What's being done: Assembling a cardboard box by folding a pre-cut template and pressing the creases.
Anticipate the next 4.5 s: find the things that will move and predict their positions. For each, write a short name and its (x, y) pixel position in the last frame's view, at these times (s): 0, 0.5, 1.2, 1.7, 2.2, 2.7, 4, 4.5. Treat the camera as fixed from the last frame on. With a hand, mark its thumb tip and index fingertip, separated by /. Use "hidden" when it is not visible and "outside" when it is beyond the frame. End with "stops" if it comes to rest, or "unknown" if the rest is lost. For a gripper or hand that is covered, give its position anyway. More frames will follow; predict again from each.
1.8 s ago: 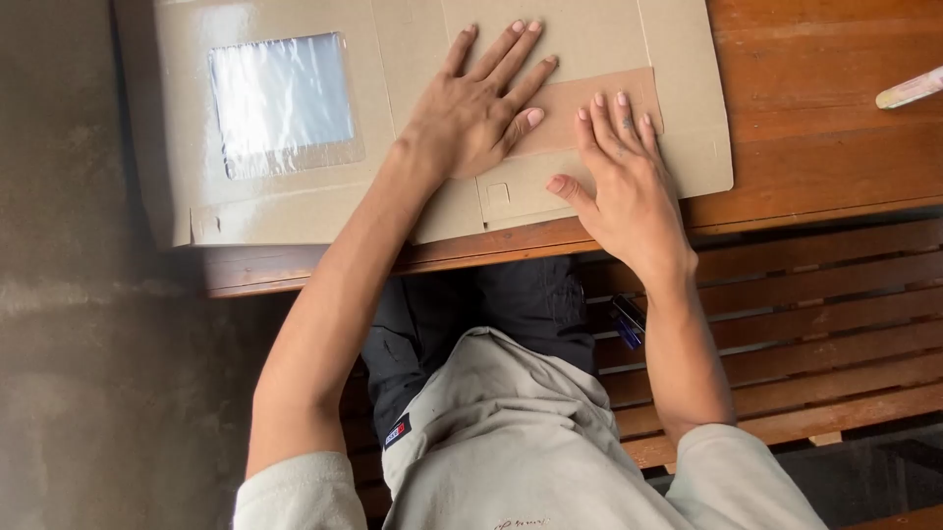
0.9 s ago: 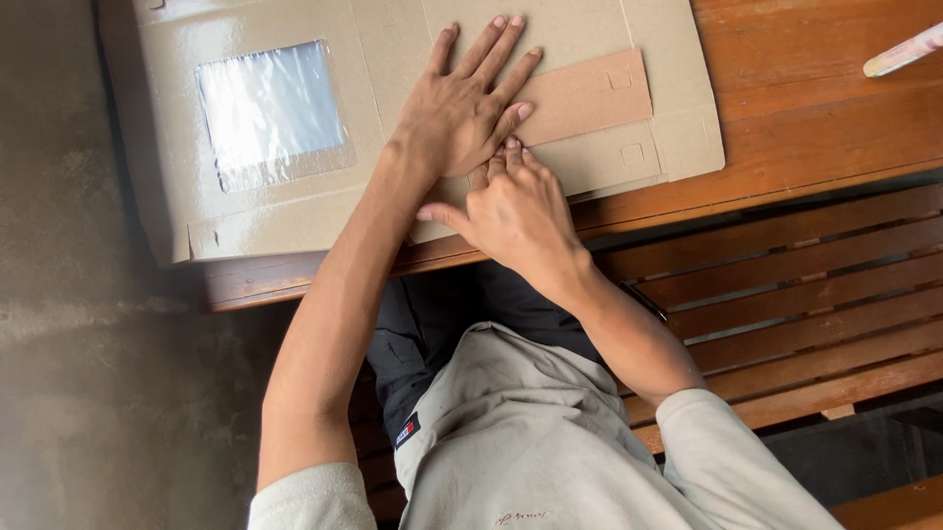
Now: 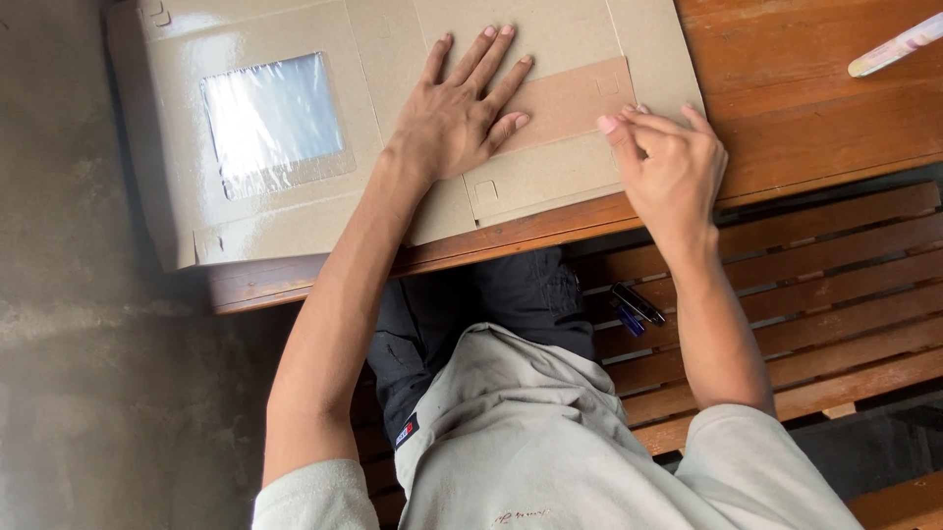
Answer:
left hand: (527, 117)/(530, 55) (552, 92)/(520, 61) (556, 110)/(542, 42) (553, 107)/(538, 26) (551, 95)/(536, 26) (546, 83)/(537, 20) (553, 99)/(537, 29) (550, 98)/(537, 29)
right hand: (606, 120)/(618, 123) (556, 137)/(615, 148) (556, 131)/(597, 148) (514, 161)/(566, 148) (478, 190)/(509, 161) (452, 202)/(471, 179) (435, 209)/(472, 163) (522, 160)/(529, 161)

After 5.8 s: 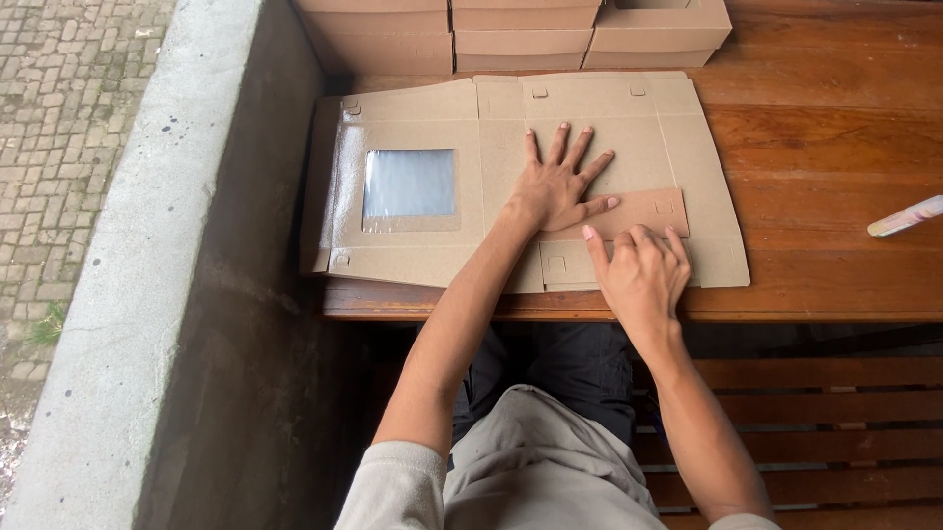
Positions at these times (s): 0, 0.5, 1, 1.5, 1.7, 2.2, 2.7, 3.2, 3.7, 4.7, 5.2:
right hand: (587, 236)/(616, 250) (624, 236)/(643, 245) (642, 236)/(670, 242) (674, 240)/(679, 239) (706, 267)/(750, 238) (742, 234)/(753, 224) (689, 247)/(704, 225) (665, 240)/(694, 242) (653, 265)/(686, 242) unknown

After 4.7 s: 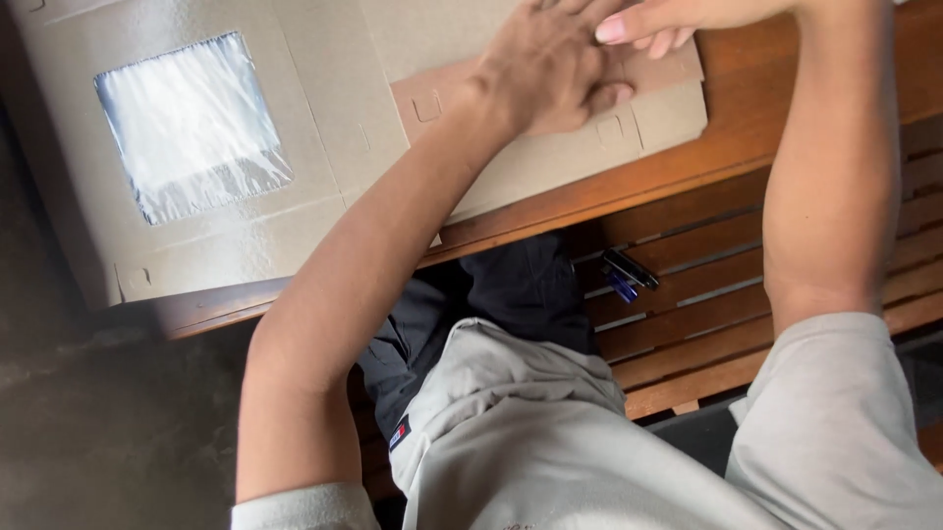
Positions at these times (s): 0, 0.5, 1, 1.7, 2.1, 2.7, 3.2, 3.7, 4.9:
flat cardboard box template with window: (361, 62) (340, 91) (325, 88) (325, 82) (329, 77) (342, 82) (340, 80) (351, 79) (352, 71)
left hand: (636, 96)/(619, 59) (614, 81)/(653, 7) (606, 82)/(641, 9) (608, 91)/outside (606, 91)/outside (612, 82)/outside (613, 73)/outside (616, 67)/outside outside

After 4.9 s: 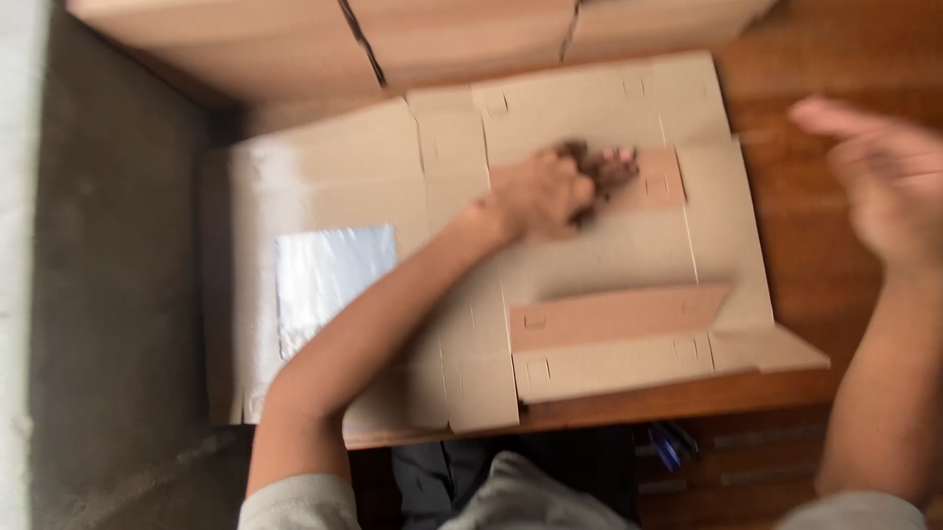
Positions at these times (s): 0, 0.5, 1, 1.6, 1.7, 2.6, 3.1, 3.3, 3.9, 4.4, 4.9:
left hand: (589, 215)/(603, 207) (591, 221)/(632, 181) (631, 244)/(631, 187) (643, 261)/(612, 185) (656, 275)/(611, 186) (659, 271)/(635, 190) (659, 272)/(634, 187) (660, 269)/(633, 185) (657, 277)/(631, 183) (625, 305)/(612, 190) (570, 338)/(548, 186)
right hand: (777, 154)/(760, 126) (635, 379)/(693, 371) (592, 340)/(574, 275) (655, 244)/(661, 194) (668, 217)/(688, 171) (628, 148)/(700, 73) (676, 174)/(681, 176) (691, 166)/(684, 168) (615, 215)/(633, 156) (607, 295)/(627, 156) (609, 311)/(626, 158)

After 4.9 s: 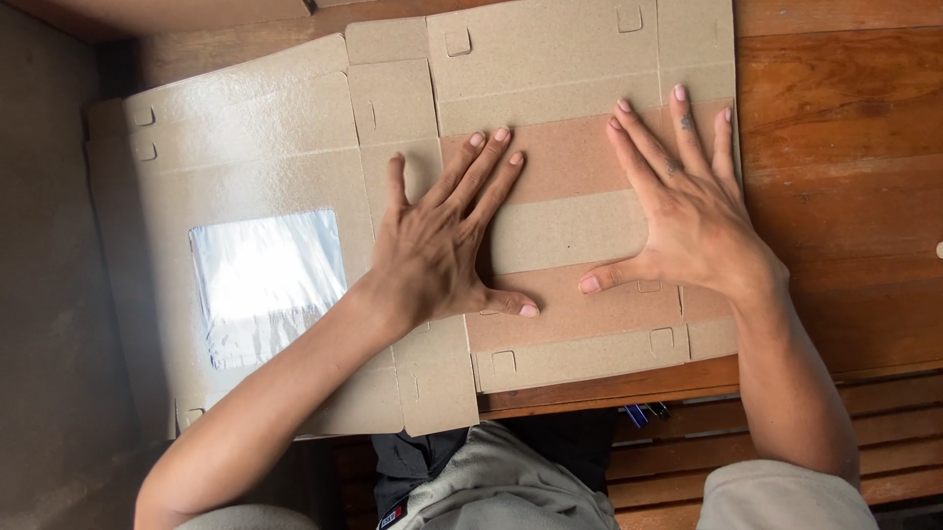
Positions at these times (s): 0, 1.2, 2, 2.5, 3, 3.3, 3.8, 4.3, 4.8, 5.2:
flat cardboard box template with window: (427, 240) (432, 241) (430, 236) (424, 231) (423, 250) (420, 255) (417, 264) (419, 279) (412, 280) (410, 264)
left hand: (541, 322)/(521, 149) (529, 332)/(609, 143) (539, 318)/(480, 139) (536, 309)/(486, 142) (602, 296)/(571, 195) (617, 333)/(589, 229) (549, 368)/(509, 230) (529, 383)/(514, 222) (616, 381)/(613, 212) (658, 379)/(629, 206)
right hand: (583, 298)/(615, 116) (581, 299)/(587, 147) (580, 294)/(589, 141) (580, 292)/(591, 139) (576, 279)/(583, 152) (572, 284)/(584, 157) (569, 290)/(588, 163) (563, 294)/(582, 163) (562, 293)/(586, 176) (595, 255)/(593, 159)

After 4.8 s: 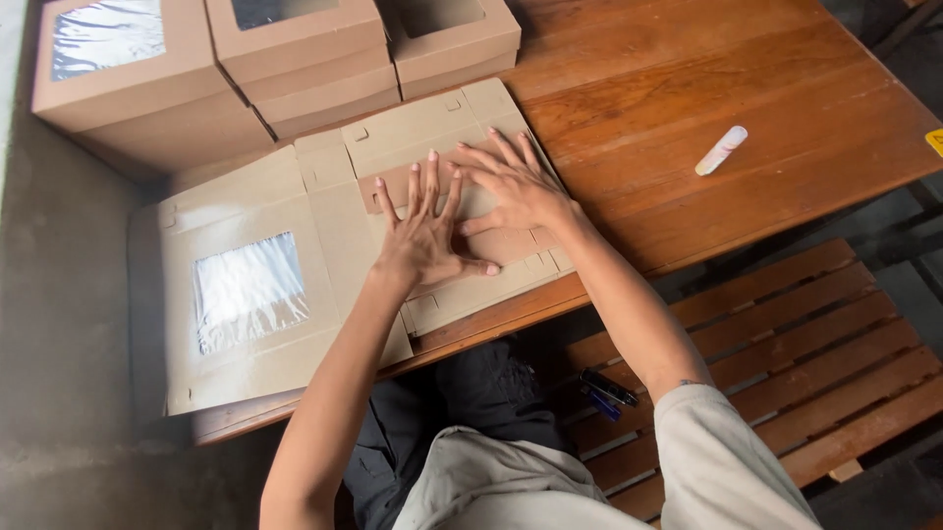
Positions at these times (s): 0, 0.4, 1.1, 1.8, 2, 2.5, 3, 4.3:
left hand: (504, 274)/(464, 173) (529, 264)/(471, 168) (459, 254)/(413, 174) (468, 192)/(431, 152) (469, 193)/(420, 155) (467, 194)/(397, 163) (441, 185)/(377, 164) (469, 201)/(448, 176)
right hand: (458, 240)/(454, 174) (483, 226)/(459, 170) (461, 229)/(445, 163) (465, 197)/(448, 166) (463, 197)/(448, 166) (460, 197)/(447, 165) (458, 199)/(447, 168) (463, 181)/(458, 154)

